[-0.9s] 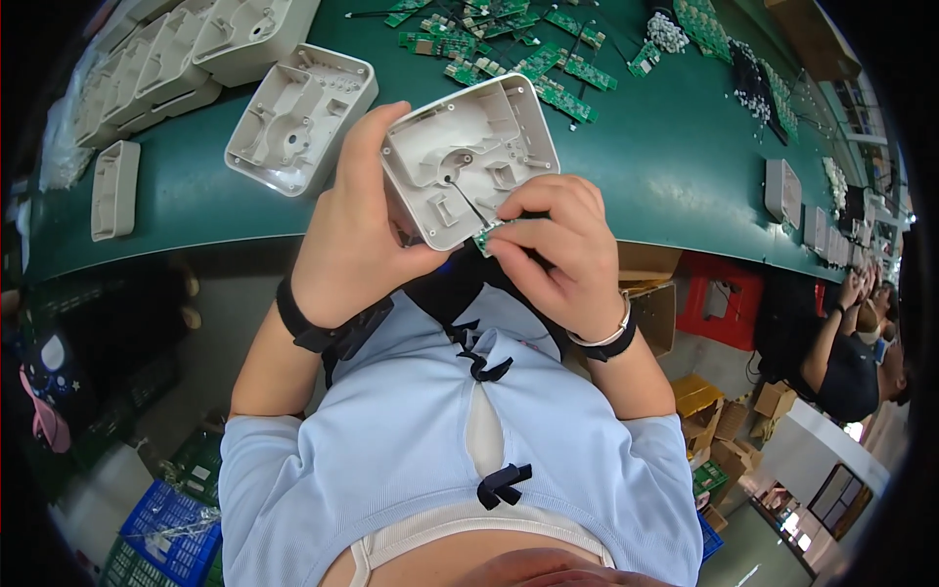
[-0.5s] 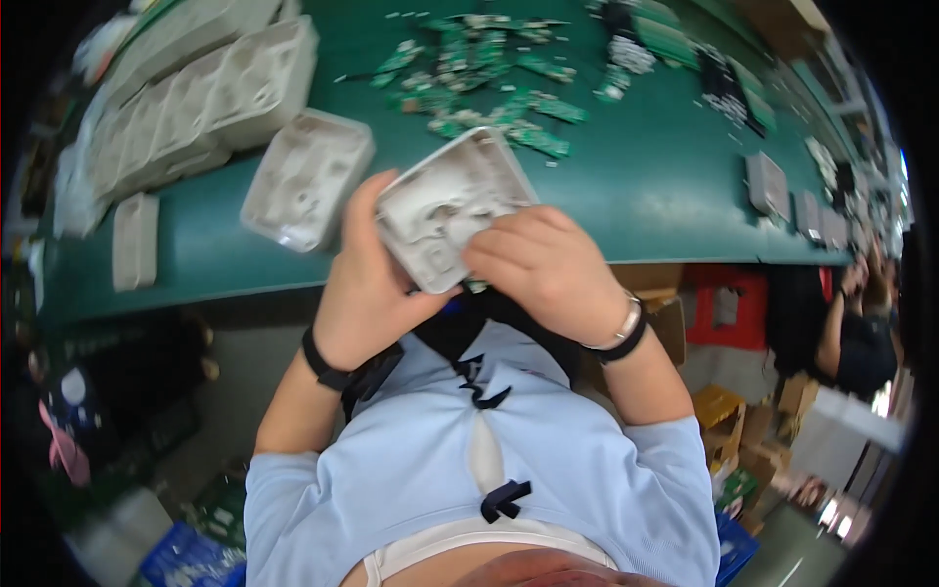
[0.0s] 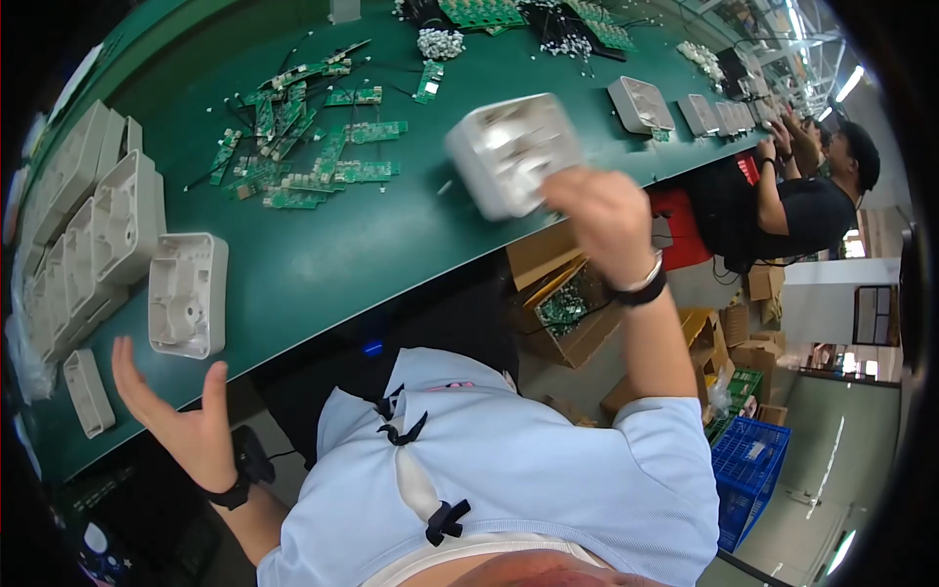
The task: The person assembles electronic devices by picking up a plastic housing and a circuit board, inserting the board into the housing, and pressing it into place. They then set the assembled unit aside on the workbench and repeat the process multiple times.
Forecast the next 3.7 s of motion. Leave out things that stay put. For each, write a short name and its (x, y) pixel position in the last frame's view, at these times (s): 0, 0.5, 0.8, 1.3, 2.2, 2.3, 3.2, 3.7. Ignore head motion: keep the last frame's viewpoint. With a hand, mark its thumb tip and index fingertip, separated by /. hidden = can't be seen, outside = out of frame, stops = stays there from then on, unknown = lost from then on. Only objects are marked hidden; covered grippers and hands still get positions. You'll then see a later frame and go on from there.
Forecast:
white plastic housing: (516, 154) (606, 112) (627, 110) stops
white plastic housing: (186, 293) (188, 297) (202, 310) (274, 296) (284, 293) (285, 290) (291, 285) (294, 285)
green circuit board with wire: (571, 177) (630, 144) (650, 140) stops
green circuit board with wire: (367, 172) (367, 172) (367, 172) (367, 172) (367, 172) (470, 112) (395, 210) (344, 231)
white plastic housing: (640, 106) (640, 106) (673, 106) (670, 114) stops
left hand: (220, 368)/(130, 332) (216, 352)/(140, 325) (229, 366)/(147, 338) (289, 371)/(205, 309) (294, 366)/(214, 301) (294, 367)/(213, 300) (302, 357)/(213, 286) (311, 355)/(228, 282)
right hand: (565, 202)/(546, 195) (637, 143)/(629, 133) (656, 125)/(651, 112) (351, 125)/(367, 132) (483, 146)/(491, 131) (490, 162)/(500, 148) (405, 214)/(391, 207) (314, 297)/(307, 285)

